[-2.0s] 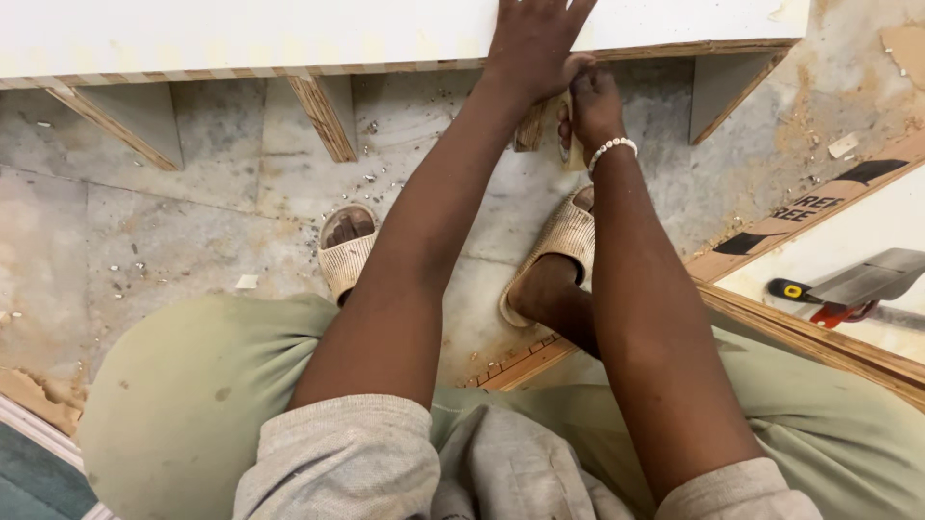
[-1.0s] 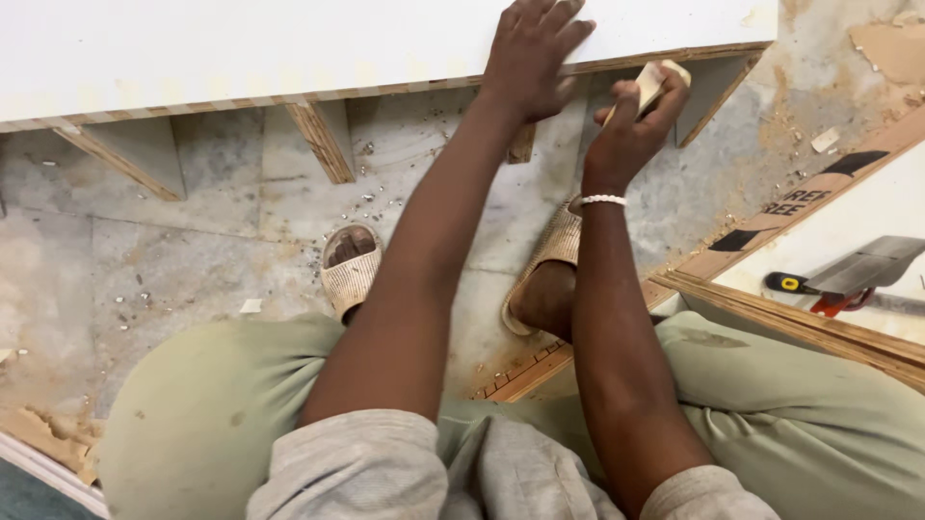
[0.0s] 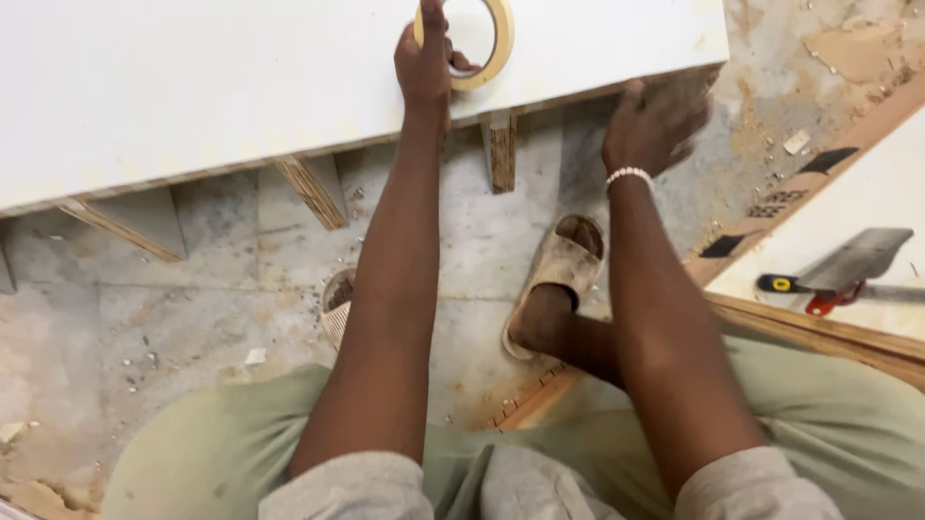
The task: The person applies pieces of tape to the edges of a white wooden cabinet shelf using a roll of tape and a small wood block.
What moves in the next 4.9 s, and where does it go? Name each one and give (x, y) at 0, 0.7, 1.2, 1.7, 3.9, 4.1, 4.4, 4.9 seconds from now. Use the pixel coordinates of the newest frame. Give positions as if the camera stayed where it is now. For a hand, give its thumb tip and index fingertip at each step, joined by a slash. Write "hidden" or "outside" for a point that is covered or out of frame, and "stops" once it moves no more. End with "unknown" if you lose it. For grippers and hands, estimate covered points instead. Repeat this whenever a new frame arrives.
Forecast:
roll of beige masking tape: (465, 39) (475, 42) (505, 68) (549, 115) (526, 166) (527, 168) (534, 162) (599, 130)
left hand: (428, 5)/(446, 32) (446, 11)/(459, 35) (484, 18)/(488, 53) (522, 34)/(515, 56) (566, 102)/(560, 71) (557, 102)/(561, 80) (563, 105)/(568, 85) (565, 89)/(561, 61)
right hand: (632, 92)/(684, 93) (578, 157)/(591, 150) (576, 85)/(560, 72) (587, 96)/(616, 70) (545, 109)/(537, 118) (547, 113)/(539, 115) (553, 113)/(554, 128) (590, 124)/(638, 100)

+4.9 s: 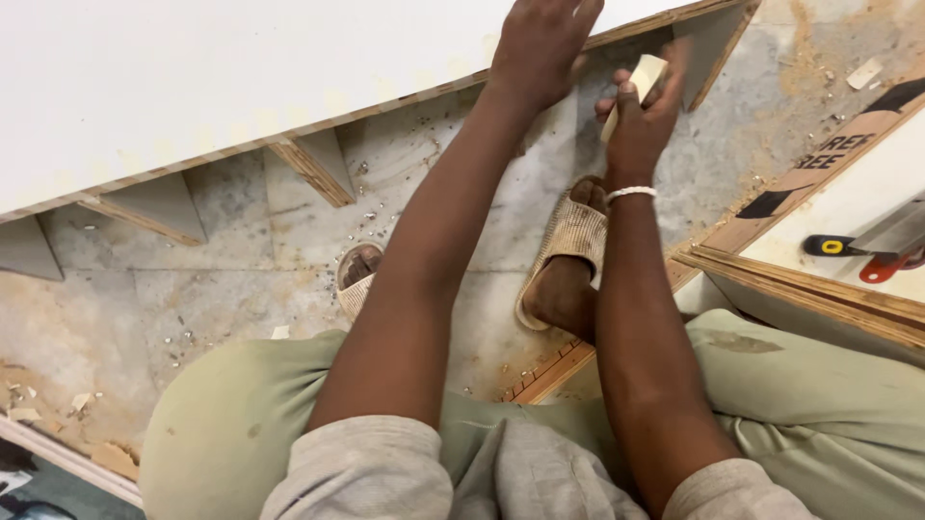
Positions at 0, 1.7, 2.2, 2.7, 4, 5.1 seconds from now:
roll of beige masking tape: (633, 92) (602, 114) (592, 120) (589, 116) (631, 73) (549, 164)
right hand: (622, 86)/(679, 54) (624, 60)/(621, 65) (615, 65)/(608, 77) (611, 64)/(600, 75) outside (606, 106)/(588, 93)

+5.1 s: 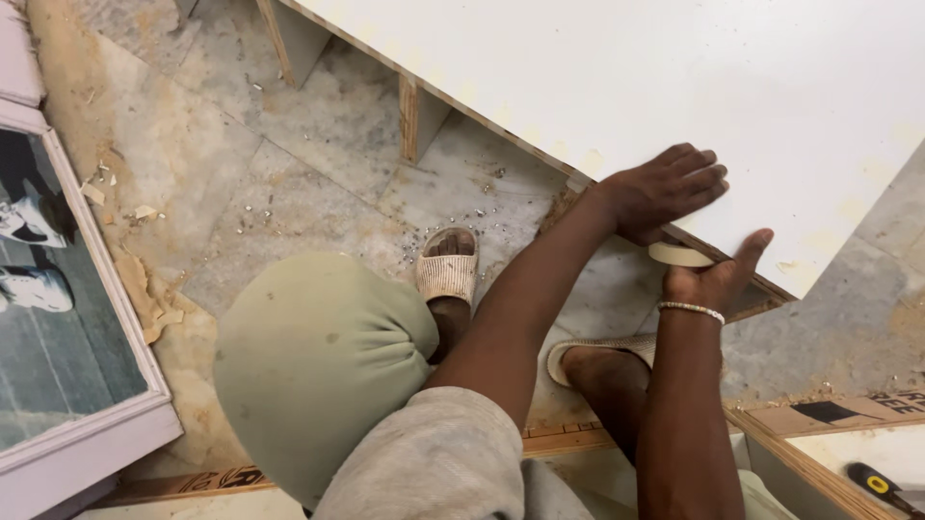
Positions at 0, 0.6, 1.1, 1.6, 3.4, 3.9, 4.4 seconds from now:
roll of beige masking tape: (681, 256) (653, 277) (712, 252) (695, 250) (660, 267) (694, 272) (733, 277)
left hand: (672, 224)/(721, 181) (727, 211)/(725, 171) (739, 241)/(732, 220) (745, 207)/(725, 198) unknown
right hand: (770, 236)/(747, 218) (687, 252)/(696, 247) (714, 247)/(779, 236) (741, 240)/(746, 229) (711, 238)/(694, 229) (677, 258)/(668, 270) (751, 266)/(815, 274)

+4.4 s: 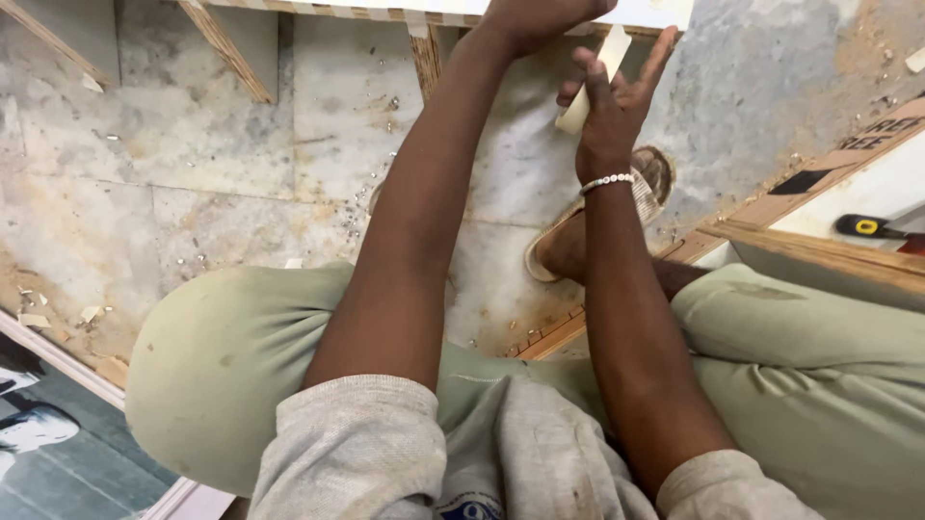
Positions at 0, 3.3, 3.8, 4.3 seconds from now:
roll of beige masking tape: (590, 87) (594, 108) (593, 112) (600, 99)
right hand: (595, 66)/(668, 39) (635, 82)/(646, 68) (609, 98)/(625, 83) (626, 86)/(642, 64)

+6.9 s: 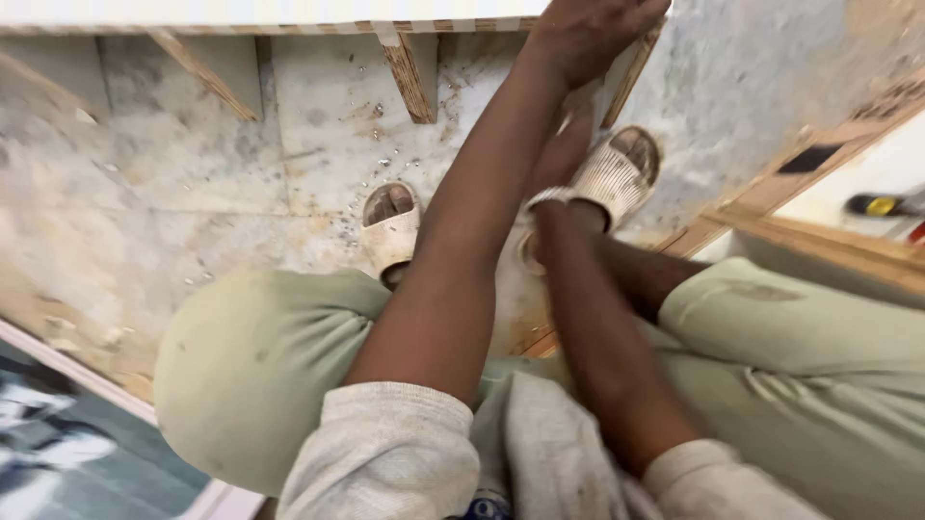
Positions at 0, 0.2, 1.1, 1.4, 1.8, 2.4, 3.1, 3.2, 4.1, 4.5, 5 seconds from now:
roll of beige masking tape: (565, 118) (571, 143) (684, 1) (672, 2) (619, 62) (504, 113) (469, 139) (468, 153) (475, 148) (482, 148) (487, 150)
white plywood cabinet shelf: (318, 17) (318, 17) outside outside outside (379, 36) (355, 99) stops
left hand: (643, 35)/(659, 11) (645, 25)/(658, 17) (390, 4)/(308, 2) outside/(281, 25) (297, 10)/(246, 43) unknown
right hand: (561, 105)/(562, 108) (550, 122)/(561, 132) outside outside (576, 55)/(635, 37) (492, 101)/(519, 71) (440, 141)/(441, 72) (457, 120)/(454, 81) (445, 106)/(451, 99) (449, 111)/(457, 121) (455, 110)/(458, 118)

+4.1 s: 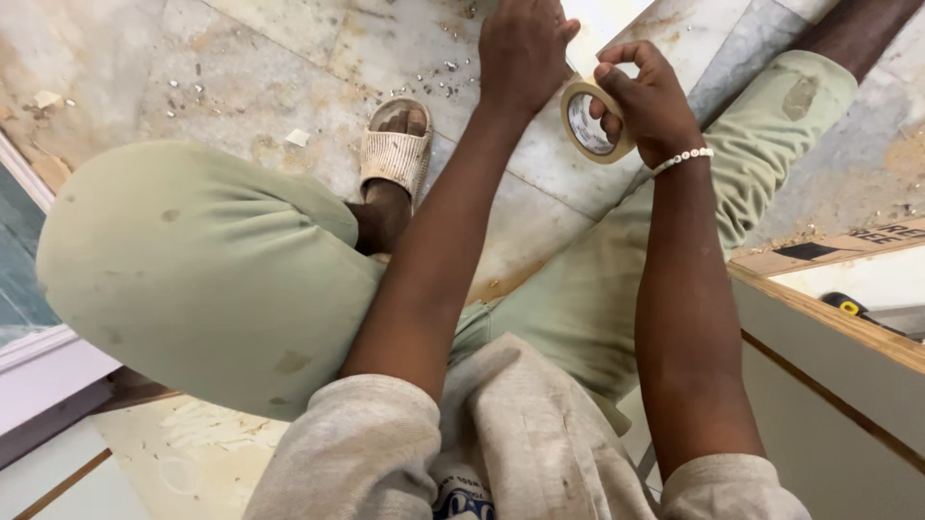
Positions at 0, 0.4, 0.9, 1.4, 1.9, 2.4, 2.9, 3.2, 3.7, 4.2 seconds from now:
roll of beige masking tape: (597, 120) (598, 124) (600, 128) (648, 108) (659, 95) (542, 121) (649, 102) (674, 99) (648, 92) (651, 93)
white plywood cabinet shelf: (593, 17) (593, 17) (593, 17) (593, 17) outside outside outside stops
left hand: (578, 23)/(556, 30) (581, 20)/outside (608, 54)/(594, 21) (600, 60)/(586, 12) (626, 48)/(610, 73) (506, 66)/(491, 79) (684, 92)/(658, 35) (699, 29)/(671, 34) outside (691, 15)/outside
right hand: (601, 64)/(605, 61) (595, 70)/(592, 84) (596, 73)/(594, 82) (646, 88)/(652, 97) (638, 83)/(667, 77) (523, 123)/(554, 98) (646, 111)/(719, 43) (709, 70)/(740, 20) (669, 29)/(658, 40) (668, 24)/(657, 37)

